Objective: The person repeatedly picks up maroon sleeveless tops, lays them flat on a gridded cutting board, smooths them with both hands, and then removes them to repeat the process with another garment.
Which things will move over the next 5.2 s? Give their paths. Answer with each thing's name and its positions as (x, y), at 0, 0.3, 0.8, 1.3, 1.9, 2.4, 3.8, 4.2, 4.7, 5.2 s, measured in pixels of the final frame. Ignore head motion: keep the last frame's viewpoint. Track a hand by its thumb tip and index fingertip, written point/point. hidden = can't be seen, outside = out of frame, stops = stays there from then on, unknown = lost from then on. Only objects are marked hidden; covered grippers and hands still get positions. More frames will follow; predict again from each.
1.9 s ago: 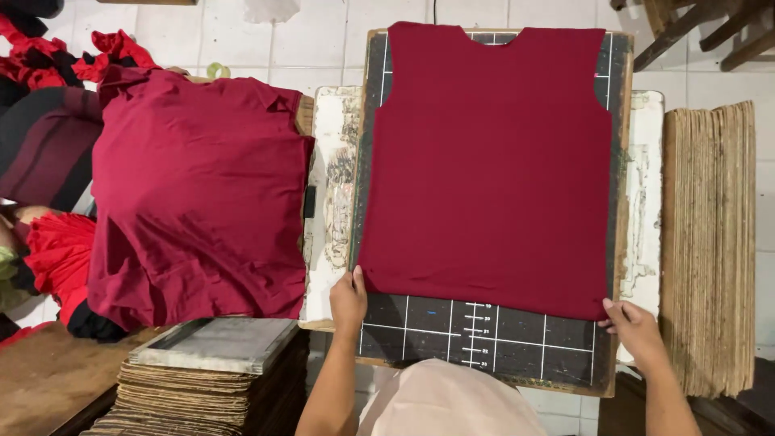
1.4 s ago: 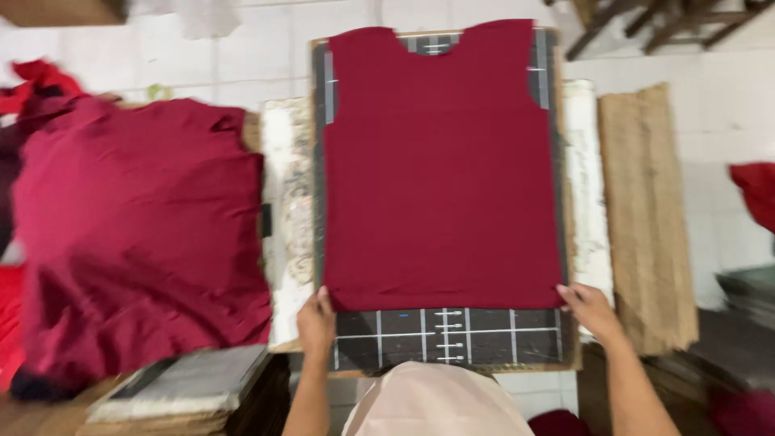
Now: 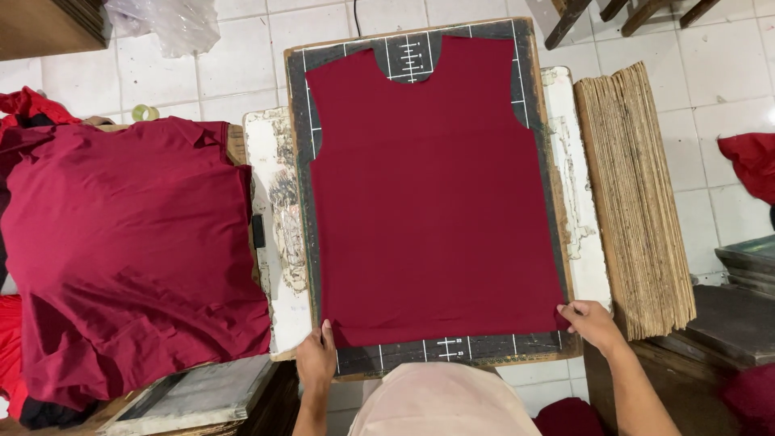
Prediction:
maroon sleeveless top: (430, 196) (430, 197) (427, 191) (438, 216) (438, 212) (438, 199) (438, 197) (441, 197) (435, 197) (436, 206)
left hand: (327, 323)/(326, 346) (328, 325)/(327, 348) (328, 332)/(323, 348) (431, 364)/(432, 331) (362, 332)/(348, 316) (334, 320)/(327, 322) (329, 247)/(317, 247) (331, 277)/(329, 281) (351, 321)/(345, 323) (343, 349)/(340, 351)
right hand: (559, 305)/(567, 323) (560, 306)/(571, 325) (563, 320)/(562, 329) (460, 360)/(457, 326) (416, 347)/(406, 318) (346, 269)/(331, 245) (336, 250)/(312, 235) (336, 257)/(316, 234) (345, 306)/(319, 294) (353, 328)/(332, 318)

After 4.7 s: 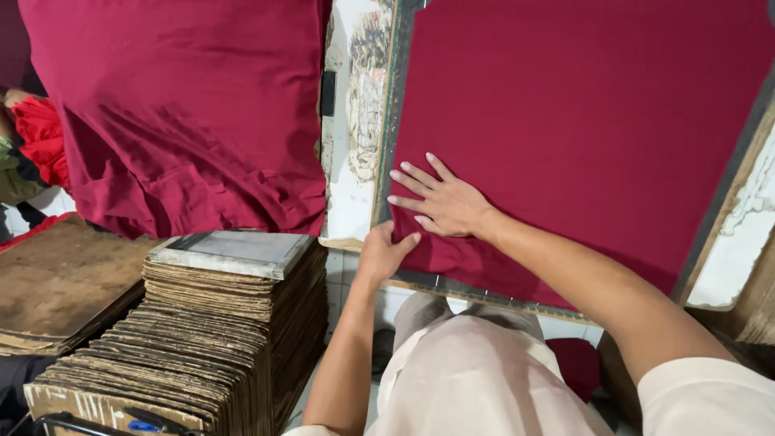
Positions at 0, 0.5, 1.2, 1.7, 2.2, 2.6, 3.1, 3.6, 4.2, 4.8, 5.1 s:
maroon sleeveless top: (581, 111) (574, 123) (572, 133) (564, 120) stops
left hand: (420, 237)/(411, 236) (398, 260)/(394, 259) (384, 255)/(381, 254) (490, 300)/(514, 276) (479, 231)/(479, 193) (491, 121)/(481, 71) (551, 171)/(565, 124) (494, 309)/(519, 285) (606, 336)/(624, 300) (571, 348)/(592, 322) (557, 353)/(568, 333)
right hand: (418, 219)/(391, 198) (421, 246)/(400, 229) (423, 327)/(425, 313) (518, 338)/(506, 316) (625, 232)/(658, 202) (632, 145)/(655, 104) (688, 82)/(734, 47) (583, 342)/(625, 310) outside outside outside

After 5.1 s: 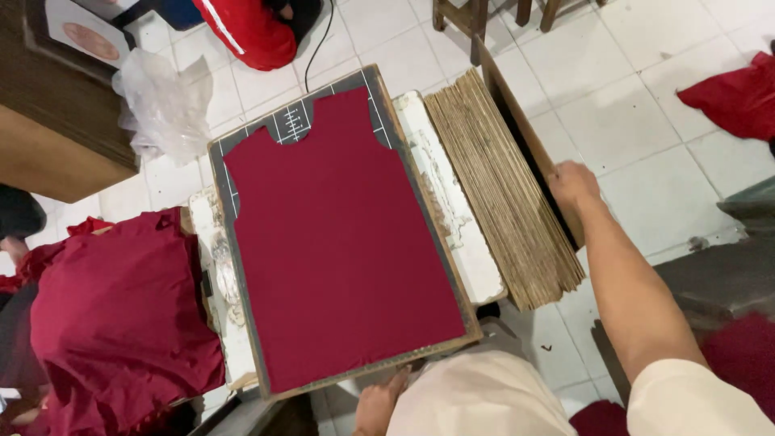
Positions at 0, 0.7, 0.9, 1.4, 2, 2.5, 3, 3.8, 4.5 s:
black gridded board: (529, 143) (487, 256) (482, 251) (352, 183) (344, 218) (341, 221) (350, 215) (344, 239) (334, 214)
left hand: (407, 385)/(409, 365) (313, 249)/(328, 243) (317, 292)/(319, 275) (249, 352)/(254, 343) (268, 358)/(271, 357) (265, 357)/(264, 354) (286, 352)/(272, 346) (295, 390)/(267, 368) (268, 347)/(254, 343)
right hand: (553, 174)/(562, 184) (439, 432)/(446, 401) (538, 415)/(555, 412) (477, 237)/(488, 237) (464, 265)/(470, 297) (436, 280)/(449, 279) (458, 292)/(472, 277) (434, 346)/(459, 310) (408, 284)/(445, 260)

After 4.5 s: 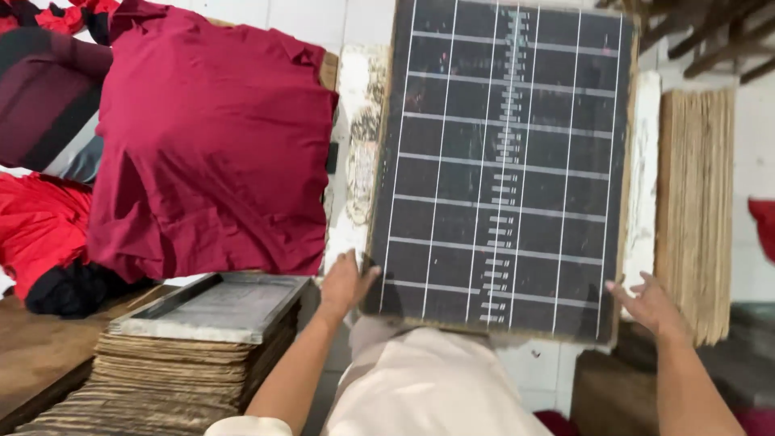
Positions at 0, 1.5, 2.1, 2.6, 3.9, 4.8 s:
left hand: (379, 270)/(355, 257) (501, 187)/(480, 153) (520, 169)/(500, 134) (530, 178)/(516, 138) (540, 162)/(531, 123) (499, 168)/(497, 127)
right hand: (606, 283)/(640, 273) (521, 230)/(537, 204) stops

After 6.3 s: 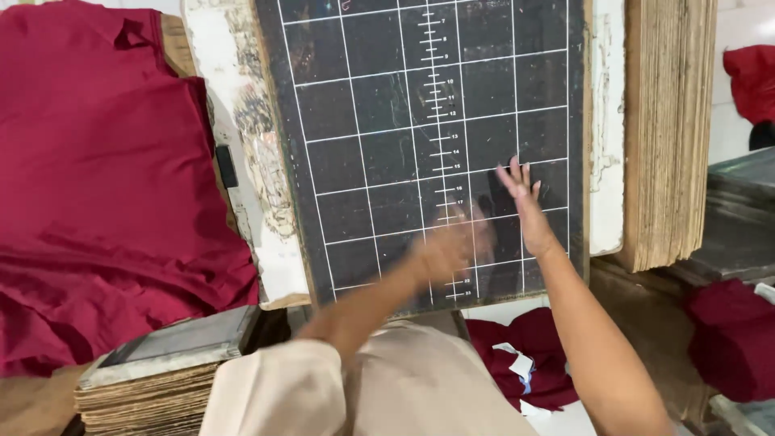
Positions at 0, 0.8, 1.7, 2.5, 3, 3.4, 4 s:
left hand: (443, 228)/(467, 221) (423, 131)/(376, 80) (430, 160)/(389, 95) (453, 275)/(467, 280) (333, 330)/(336, 330) (313, 358)/(312, 364) (363, 390)/(359, 390)
right hand: (510, 194)/(499, 167) (453, 203)/(497, 157) (452, 202)/(497, 156) (475, 183)/(493, 160) (447, 259)/(465, 225) (457, 300)/(459, 263) (415, 382)/(403, 376)

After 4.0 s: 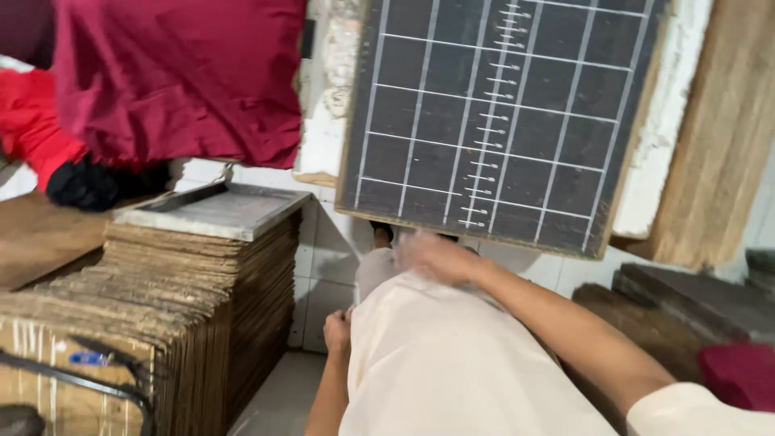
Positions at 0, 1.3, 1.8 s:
maroon sleeveless top: (179, 51) (201, 29) (417, 31)
left hand: (354, 310)/(349, 312) (40, 46)/(63, 52) (505, 201)/(504, 187)
right hand: (415, 269)/(405, 263) (529, 263)/(532, 261) (508, 242)/(575, 135)

